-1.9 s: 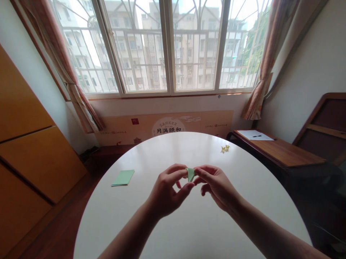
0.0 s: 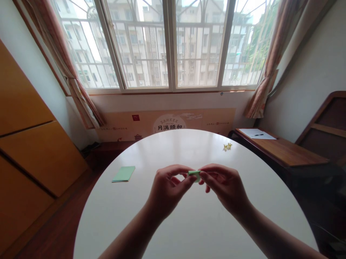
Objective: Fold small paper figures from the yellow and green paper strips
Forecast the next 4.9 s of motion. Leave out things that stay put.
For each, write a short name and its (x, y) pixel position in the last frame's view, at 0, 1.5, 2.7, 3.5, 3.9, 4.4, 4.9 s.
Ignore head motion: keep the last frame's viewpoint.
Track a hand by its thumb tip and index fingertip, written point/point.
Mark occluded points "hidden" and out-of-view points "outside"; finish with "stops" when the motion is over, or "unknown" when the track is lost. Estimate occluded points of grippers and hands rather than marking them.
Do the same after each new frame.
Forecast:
small folded green paper: (194, 175) (193, 175) (195, 174) (193, 180) (193, 188) (187, 179) (191, 174)
left hand: (196, 175)/(197, 176) (191, 169)/(193, 174) (195, 174)/(194, 177) (192, 174)/(193, 179) (194, 181)/(193, 186) (188, 172)/(184, 178) (189, 173)/(187, 180)
right hand: (200, 175)/(198, 174) (198, 174)/(195, 174) (195, 173)/(193, 174) (194, 176)/(194, 179) (197, 185)/(198, 186) (201, 172)/(199, 173) (195, 171)/(197, 179)

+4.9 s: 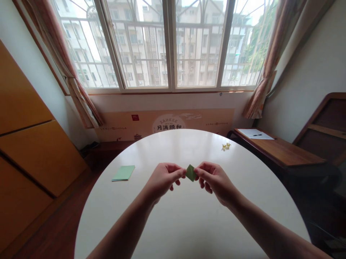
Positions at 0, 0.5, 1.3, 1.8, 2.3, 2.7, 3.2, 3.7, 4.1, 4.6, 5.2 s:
small folded green paper: (190, 173) (192, 173) (192, 171) (194, 174) (195, 174) (192, 179) (194, 183) (194, 185) (201, 172) (191, 169) (191, 172)
left hand: (188, 171)/(186, 178) (188, 173)/(188, 180) (187, 171)/(187, 177) (189, 171)/(188, 178) (190, 173)/(190, 180) (189, 174)/(189, 181) (192, 176)/(192, 181) (190, 180)/(188, 183) (189, 171)/(187, 174) stops
right hand: (193, 169)/(196, 178) (192, 174)/(192, 180) (189, 176)/(191, 185) (189, 178)/(188, 185) (189, 179)/(191, 186) (192, 174)/(192, 178) (193, 176)/(193, 180) (193, 177)/(194, 181) (201, 164)/(201, 169) (196, 167)/(192, 174) (193, 172)/(192, 177)

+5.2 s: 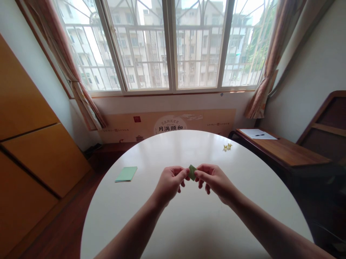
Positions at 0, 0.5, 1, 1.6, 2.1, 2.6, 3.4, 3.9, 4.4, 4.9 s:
small folded green paper: (192, 173) (192, 174) (186, 173) (186, 171) (192, 167) (193, 167) (189, 172) (193, 166) stops
left hand: (190, 170)/(191, 179) (189, 169)/(189, 176) (184, 166)/(183, 173) (184, 164)/(182, 173) (191, 170)/(189, 171) (188, 169)/(188, 167) (189, 168)/(189, 173) (186, 163)/(188, 166) (188, 172)/(188, 178) (189, 175)/(189, 181)
right hand: (194, 172)/(194, 177) (190, 176)/(193, 181) (188, 180)/(191, 185) (193, 167)/(189, 175) (192, 169)/(196, 176) (192, 171)/(193, 175) (187, 178)/(190, 181) (198, 168)/(197, 168) (199, 168)/(195, 161) (192, 169)/(192, 174)

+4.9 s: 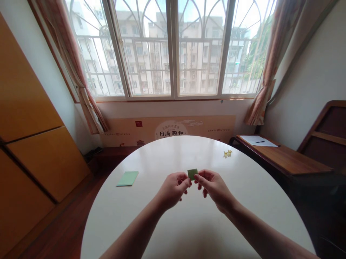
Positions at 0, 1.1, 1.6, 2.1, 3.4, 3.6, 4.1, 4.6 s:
small folded green paper: (192, 174) (190, 180) (194, 184) (191, 176) (192, 180) (192, 181) stops
left hand: (191, 181)/(190, 187) (189, 176)/(190, 185) (193, 179)/(193, 183) (192, 176)/(191, 183) (193, 179)/(192, 179) (191, 180)/(192, 179) (191, 180)/(191, 180) (192, 178)/(190, 176)
right hand: (193, 176)/(194, 180) (191, 179)/(191, 183) (194, 177)/(193, 181) (192, 178)/(192, 175) (191, 182)/(192, 180) (192, 180)/(192, 179) (194, 177)/(192, 180) (192, 179)/(192, 182)

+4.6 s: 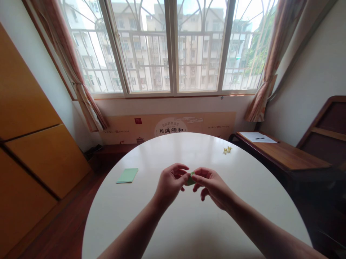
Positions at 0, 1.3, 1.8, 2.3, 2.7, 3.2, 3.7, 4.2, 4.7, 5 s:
left hand: (192, 174)/(189, 172) (193, 174)/(190, 180) (192, 172)/(191, 181) (193, 173)/(194, 179) (195, 176)/(195, 180) (193, 176)/(189, 181) (192, 178)/(188, 182) stops
right hand: (191, 176)/(192, 178) (193, 175)/(192, 179) (194, 175)/(196, 178) (195, 175)/(197, 178) (195, 176)/(197, 180) (193, 176)/(193, 182) (190, 183)/(192, 189) (193, 181)/(191, 187) (191, 182)/(195, 189) (192, 183)/(195, 190)

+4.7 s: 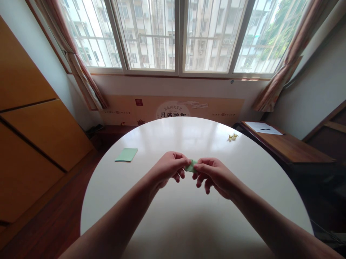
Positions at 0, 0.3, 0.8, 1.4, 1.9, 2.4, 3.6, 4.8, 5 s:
right hand: (192, 165)/(196, 173) (192, 166)/(195, 174) (191, 167)/(193, 175) (194, 163)/(195, 169) (195, 162)/(198, 170) (194, 162)/(200, 171) (194, 164)/(200, 170) (195, 162)/(193, 167) (194, 162)/(193, 166)

